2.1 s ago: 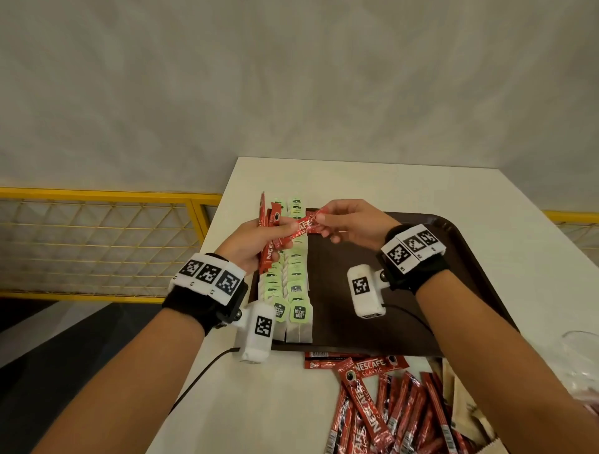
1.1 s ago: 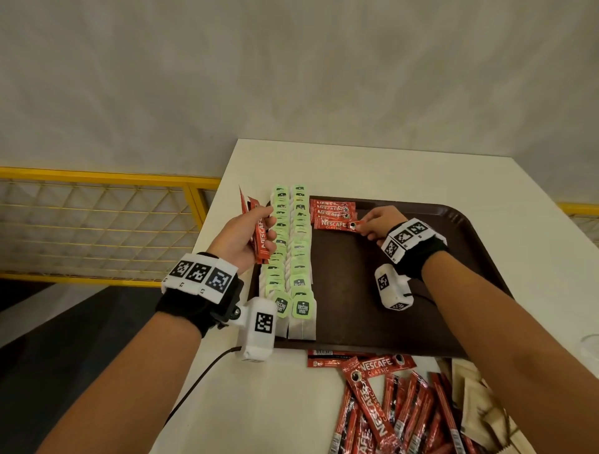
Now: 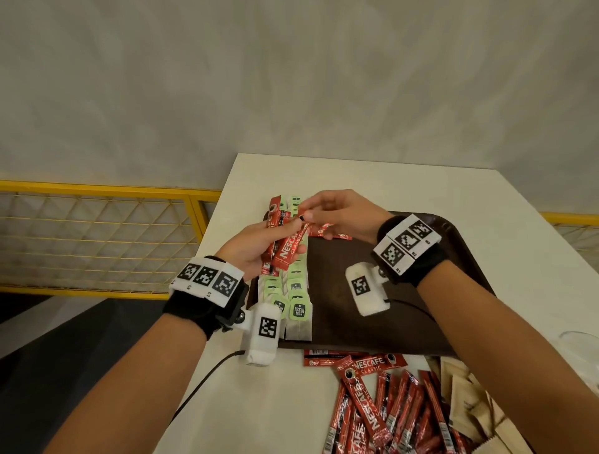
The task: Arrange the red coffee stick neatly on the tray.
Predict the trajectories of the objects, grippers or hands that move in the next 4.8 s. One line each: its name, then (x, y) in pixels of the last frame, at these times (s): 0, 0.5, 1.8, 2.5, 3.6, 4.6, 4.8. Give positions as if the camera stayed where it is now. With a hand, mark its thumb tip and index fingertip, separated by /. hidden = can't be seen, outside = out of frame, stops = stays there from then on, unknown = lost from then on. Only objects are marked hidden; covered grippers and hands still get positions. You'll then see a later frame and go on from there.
small bunch of red coffee sticks: (274, 232) (261, 234) (247, 331) (267, 350) (249, 262) (234, 269) (244, 276)
red Nescafe coffee stick: (291, 243) (291, 253) (287, 355) (296, 371) (334, 264) (324, 234) (324, 236)
left hand: (301, 221)/(302, 224) (274, 224)/(291, 223) (289, 344)/(298, 317) (293, 392)/(308, 342) (284, 283)/(282, 259) (263, 261)/(271, 252) (256, 244)/(279, 251)
right hand: (305, 215)/(300, 212) (311, 234)/(307, 233) (310, 348)/(305, 327) (320, 361)/(318, 352) (334, 268)/(328, 253) (329, 232)/(324, 223) (328, 231)/(324, 222)

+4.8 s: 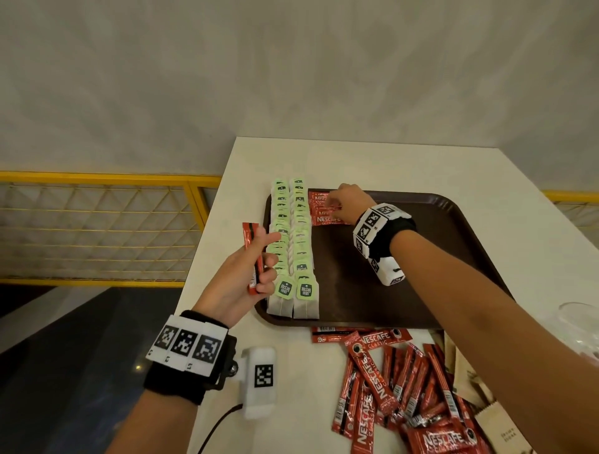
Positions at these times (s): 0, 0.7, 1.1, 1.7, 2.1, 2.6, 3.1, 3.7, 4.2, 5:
small bunch of red coffee sticks: (253, 257) (308, 242) (344, 211) (327, 217) (327, 217) (334, 220) stops
large bunch of red coffee sticks: (388, 384) (388, 384) (388, 384) (388, 384) (388, 384) (388, 384) (390, 396) (410, 421) (400, 398) (361, 345)
left hand: (264, 225)/(286, 232) (305, 249)/(303, 229) (267, 211)/(261, 205) (256, 259)/(255, 248) (257, 257)/(256, 248) (357, 317)/(346, 294) (394, 370)/(353, 367) (419, 393)/(382, 390) (385, 381)/(372, 356) (353, 296)/(385, 303)
right hand: (332, 213)/(327, 205) (322, 239)/(317, 236) (347, 211)/(345, 205) (336, 216)/(334, 212) (332, 215)/(332, 213) (357, 246)/(361, 238) (411, 377)/(403, 370) outside/(417, 409) (408, 417)/(394, 372) (359, 331)/(352, 324)

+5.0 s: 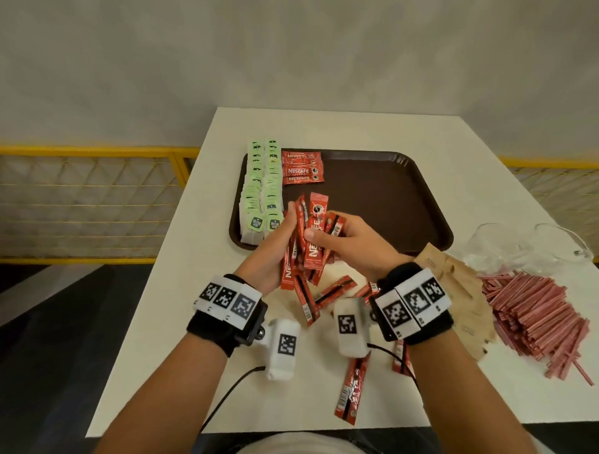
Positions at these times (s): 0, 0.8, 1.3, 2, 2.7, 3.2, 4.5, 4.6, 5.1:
large bunch of red coffee sticks: (307, 242) (280, 240) (272, 240) (258, 233) (256, 216) (262, 227) (238, 201) (239, 199) (218, 198)
pair of red Nescafe coffee sticks: (315, 230) (296, 227) (299, 208) (306, 226) (307, 237) (297, 219) (288, 208) (287, 205) (312, 183)
red coffee stick with barcode: (305, 295) (276, 297) (300, 322) stops
left hand: (299, 201)/(326, 209) (297, 242)/(301, 218) (292, 250)/(297, 227) (283, 236)/(286, 224) (287, 221)/(282, 213) (292, 234)/(285, 224) (264, 201)/(259, 195) (264, 196)/(260, 193) (242, 186)/(241, 185)
right hand: (305, 231)/(302, 230) (288, 216)/(278, 215) (294, 199)/(288, 191) (299, 227)/(294, 221) (292, 233)/(287, 226) (293, 212)/(293, 204) (310, 208)/(303, 197) (310, 205)/(304, 197) (328, 180)/(327, 176)

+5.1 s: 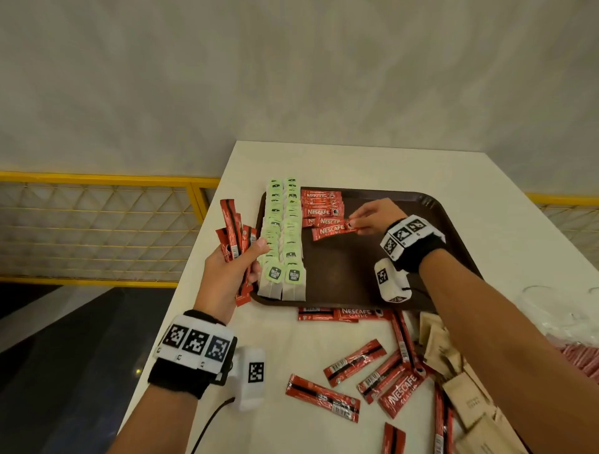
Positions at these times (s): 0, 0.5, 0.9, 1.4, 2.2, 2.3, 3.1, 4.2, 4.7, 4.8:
large bunch of red coffee sticks: (237, 248) (217, 248) (215, 249) (217, 250) (246, 257) (251, 257) (259, 244) (273, 246) (291, 247) (290, 250)
pair of red Nescafe coffee sticks: (334, 227) (327, 225) (323, 221) (322, 220) (320, 222) (320, 221) hidden (319, 221) stops
left hand: (264, 240)/(262, 239) (242, 238)/(241, 236) (240, 237)/(238, 235) (242, 239)/(240, 236) (253, 235)/(267, 243) (257, 236)/(274, 245) (268, 223)/(284, 224) (294, 231)/(294, 222) (317, 253)/(290, 222) (318, 262)/(294, 225)
right hand: (351, 225)/(350, 221) (339, 217)/(341, 214) (336, 217)/(342, 215) (333, 222)/(341, 214) (321, 227)/(318, 210) (321, 227)/(319, 209) (262, 267)/(272, 242) (296, 248)/(293, 247) (288, 229)/(290, 232) (293, 232)/(293, 234)

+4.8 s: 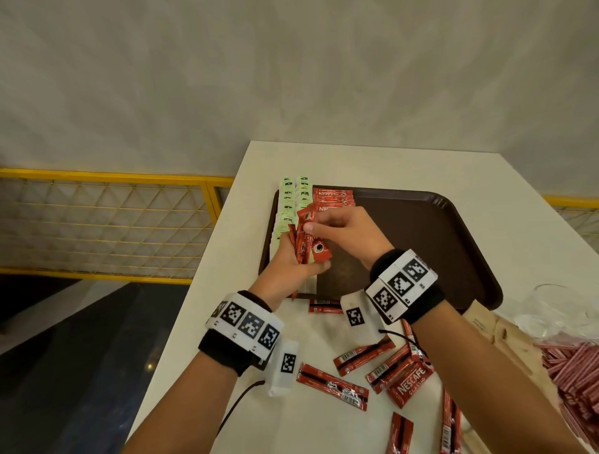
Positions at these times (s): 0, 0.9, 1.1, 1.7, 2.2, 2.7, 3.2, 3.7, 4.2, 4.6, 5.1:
large bunch of red coffee sticks: (302, 243) (281, 250) (270, 243) (274, 243) (276, 242) (247, 232) (241, 245) stops
pair of red Nescafe coffee sticks: (314, 236) (329, 227) (330, 231) (324, 241) (322, 242) (347, 231) (337, 223) (335, 223) (335, 230) stops
left hand: (330, 254)/(306, 219) (310, 243)/(305, 232) (297, 236)/(295, 229) (304, 238)/(296, 231) (304, 236)/(295, 230) (272, 226)/(268, 215) (267, 237)/(263, 228) stops
right hand: (305, 225)/(305, 228) (336, 214)/(335, 217) (343, 212)/(339, 213) (317, 238)/(314, 227) (317, 245)/(311, 236) (343, 233)/(338, 226) (336, 222)/(332, 216) (333, 222)/(329, 210) (352, 243)/(356, 210) (342, 238)/(349, 223) (352, 239)/(353, 231)

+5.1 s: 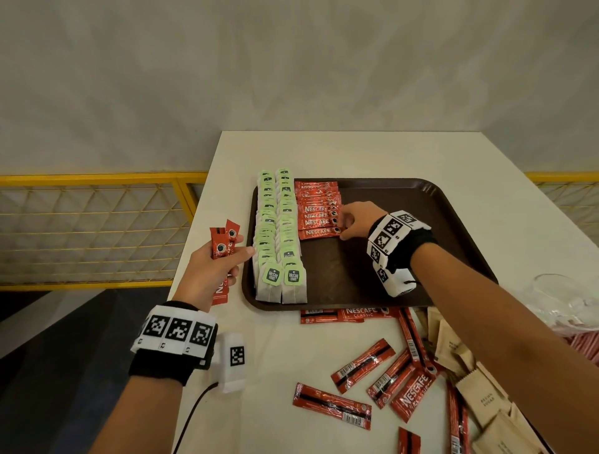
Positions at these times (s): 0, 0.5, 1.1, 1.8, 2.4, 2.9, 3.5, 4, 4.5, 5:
large bunch of red coffee sticks: (222, 258) (222, 259) (220, 262) (239, 256) (273, 267) (271, 279) (259, 271) (259, 235) (255, 209) (224, 220)
pair of red Nescafe coffee sticks: hidden hidden hidden hidden (282, 267) (298, 267) (298, 248) (309, 238) (328, 213) (328, 231)
left hand: (251, 247)/(245, 236) (251, 247)/(244, 237) (229, 226)/(230, 239) (240, 229)/(252, 232) (286, 239)/(289, 239) (300, 270)/(301, 245) (288, 259)/(287, 234) (284, 234)/(286, 221) (275, 210)/(277, 199) (243, 223)/(245, 212)
right hand: (341, 237)/(341, 227) (330, 242)/(330, 237) (329, 228)/(327, 216) (322, 230)/(320, 215) (276, 252)/(270, 231) (300, 252)/(298, 228) (310, 239)/(314, 231) (329, 238)/(321, 220) (347, 217)/(342, 201) (344, 228)/(343, 218)

